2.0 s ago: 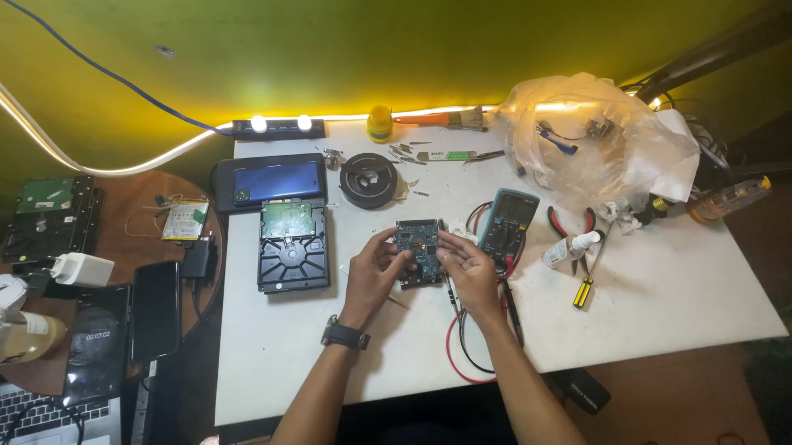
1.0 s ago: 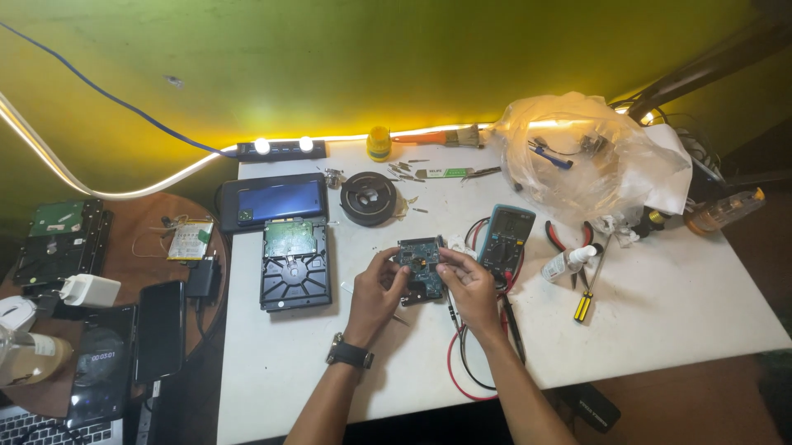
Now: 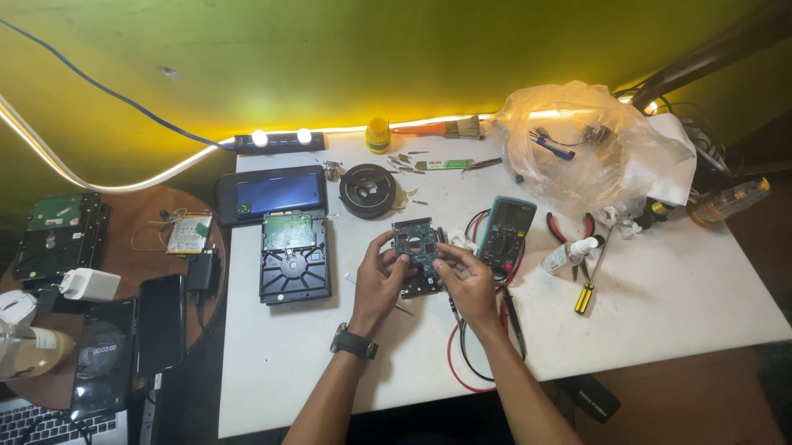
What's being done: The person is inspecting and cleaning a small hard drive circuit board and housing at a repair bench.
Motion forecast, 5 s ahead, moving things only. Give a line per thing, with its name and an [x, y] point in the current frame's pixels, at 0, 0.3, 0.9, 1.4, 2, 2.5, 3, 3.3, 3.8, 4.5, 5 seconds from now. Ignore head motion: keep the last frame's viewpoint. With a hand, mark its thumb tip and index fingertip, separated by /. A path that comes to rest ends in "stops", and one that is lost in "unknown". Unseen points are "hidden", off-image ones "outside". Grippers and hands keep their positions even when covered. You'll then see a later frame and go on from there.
small teal circuit board: [416, 246] [407, 246] [403, 248] [426, 246] [465, 257] [443, 252] [405, 255] [404, 251] [418, 251] [428, 271] [427, 268]
crumpled white tissue: [460, 242] [460, 242] [460, 242] [460, 242] [460, 242] [460, 242] [461, 246] [461, 249] [437, 255] [433, 235] [445, 242]
left hand: [408, 257]/[396, 231] [398, 256]/[386, 231] [395, 257]/[376, 229] [418, 253]/[401, 226] [437, 259]/[442, 237] [419, 248]/[427, 218] [379, 252]/[390, 218] [381, 250]/[387, 215] [399, 253]/[402, 224] [409, 260]/[420, 233] [415, 254]/[430, 233]
right hand: [435, 263]/[438, 245] [458, 254]/[455, 240] [493, 277]/[496, 263] [549, 275]/[573, 267] [497, 283]/[510, 256] [478, 273]/[469, 262] [468, 272]/[452, 242] [453, 248]/[453, 234] [433, 264]/[431, 258] [430, 242]/[427, 233] [440, 243]/[435, 229]

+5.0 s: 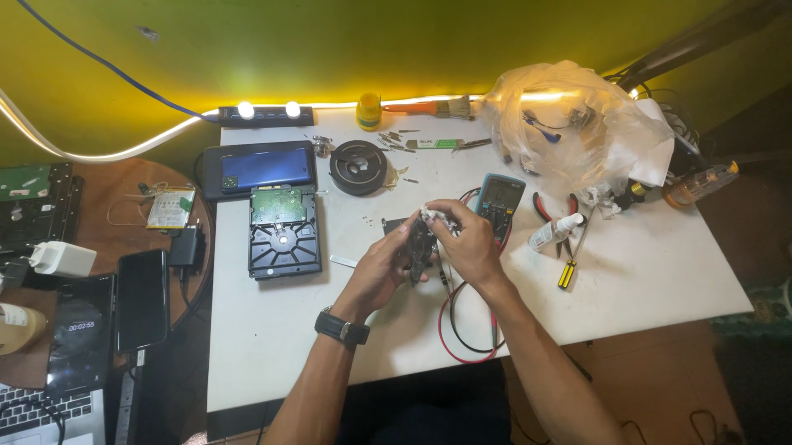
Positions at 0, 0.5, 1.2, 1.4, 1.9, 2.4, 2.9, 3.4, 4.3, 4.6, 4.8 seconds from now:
small teal circuit board: [418, 245] [414, 240] [402, 235] [406, 241] [406, 239] [400, 228] [397, 229] [382, 231] [413, 240] [414, 218] [408, 220]
crumpled white tissue: [437, 219] [433, 220] [438, 218] [428, 227] [412, 234] [412, 241] [406, 236] [453, 258] hidden hidden hidden
left hand: [408, 229]/[421, 211] [398, 218]/[418, 209] [380, 221]/[396, 201] [391, 232]/[400, 205] [393, 232]/[397, 202] [388, 229]/[389, 197] [384, 228]/[386, 201] [366, 225]/[369, 198] [398, 247]/[388, 204] [411, 258]/[391, 180] [405, 260]/[392, 185]
right hand: [432, 220]/[426, 206] [434, 228]/[434, 212] [443, 226]/[444, 211] [429, 232]/[429, 217] [417, 241]/[408, 232] [413, 241]/[409, 233] [410, 250]/[401, 242] [443, 253]/[448, 245] [429, 245]/[432, 230] [428, 222]/[433, 206] [420, 223]/[426, 206]

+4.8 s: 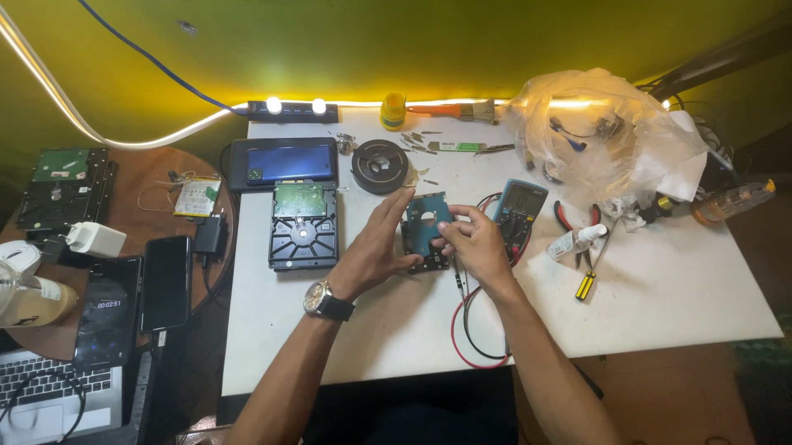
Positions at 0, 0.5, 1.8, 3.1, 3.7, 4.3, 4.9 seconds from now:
small teal circuit board: [428, 222] [421, 239] [422, 242] [422, 240] [405, 213] [378, 225] [379, 235]
left hand: [423, 261]/[415, 187] [415, 272]/[411, 203] [413, 270]/[407, 212] [410, 266]/[407, 210] [417, 227]/[403, 193] [348, 196]/[388, 198] [350, 204]/[393, 208]
right hand: [440, 226]/[447, 209] [434, 252]/[426, 220] [435, 253]/[430, 225] [436, 248]/[430, 223] [403, 233]/[401, 185] [400, 167]/[405, 157] [389, 145]/[397, 145]

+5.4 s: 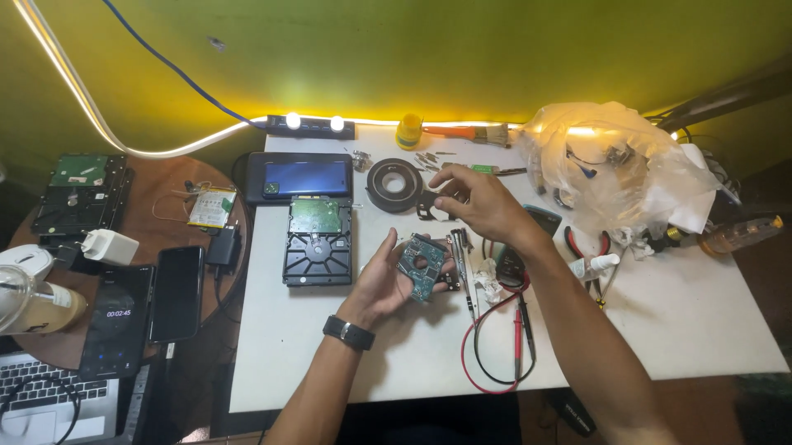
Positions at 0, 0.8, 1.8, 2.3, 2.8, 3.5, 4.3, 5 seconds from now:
small teal circuit board: [421, 266] [429, 265] [440, 271] [439, 275] [443, 277] [443, 275] [438, 263] [431, 256]
black foam pad with cutout: [441, 200] [464, 241] [448, 268] [445, 275] [444, 272] [444, 271] [438, 259] [431, 254]
left hand: [396, 229]/[432, 237] [400, 230]/[434, 232] [397, 228]/[447, 235] [394, 233]/[453, 239] [395, 231]/[457, 243] [410, 231]/[457, 243] [420, 242]/[440, 235] [418, 252]/[417, 227]
right hand: [436, 203]/[429, 185] [479, 235]/[462, 226] [459, 268]/[447, 265] [437, 274]/[429, 273] [447, 258]/[438, 251] [455, 263]/[446, 243] [463, 258]/[465, 241] [445, 260]/[453, 244]

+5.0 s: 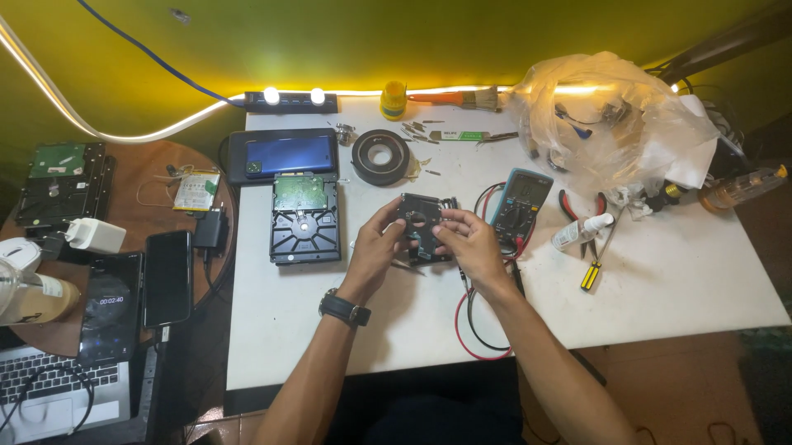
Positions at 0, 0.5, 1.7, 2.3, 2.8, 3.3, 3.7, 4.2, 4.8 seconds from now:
left hand: [404, 223]/[404, 198] [409, 229]/[404, 197] [417, 228]/[403, 206] [416, 218]/[411, 209] [407, 210]/[407, 206] [419, 223]/[406, 205] stops

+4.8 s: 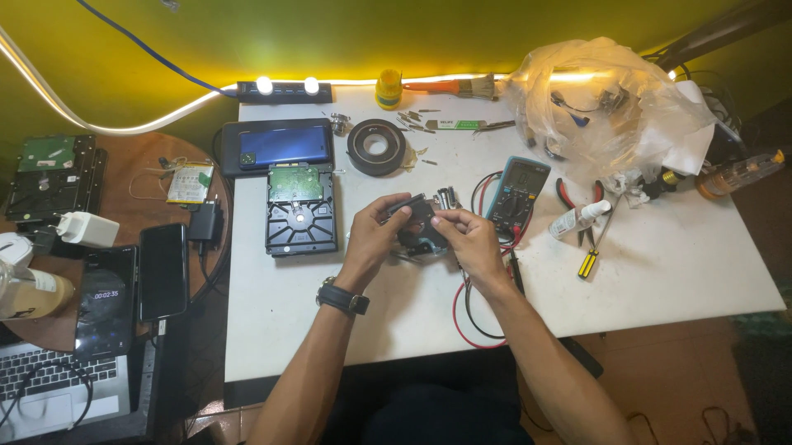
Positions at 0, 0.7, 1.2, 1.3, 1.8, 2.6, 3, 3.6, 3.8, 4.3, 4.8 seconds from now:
left hand: [416, 210]/[412, 195] [407, 210]/[407, 193] [423, 221]/[411, 206] [419, 221]/[409, 207] [421, 219]/[416, 207] [426, 215]/[425, 212] [421, 212]/[420, 209] [428, 214]/[427, 211] [406, 200]/[410, 201] [421, 207]/[418, 200] [428, 208]/[419, 201]

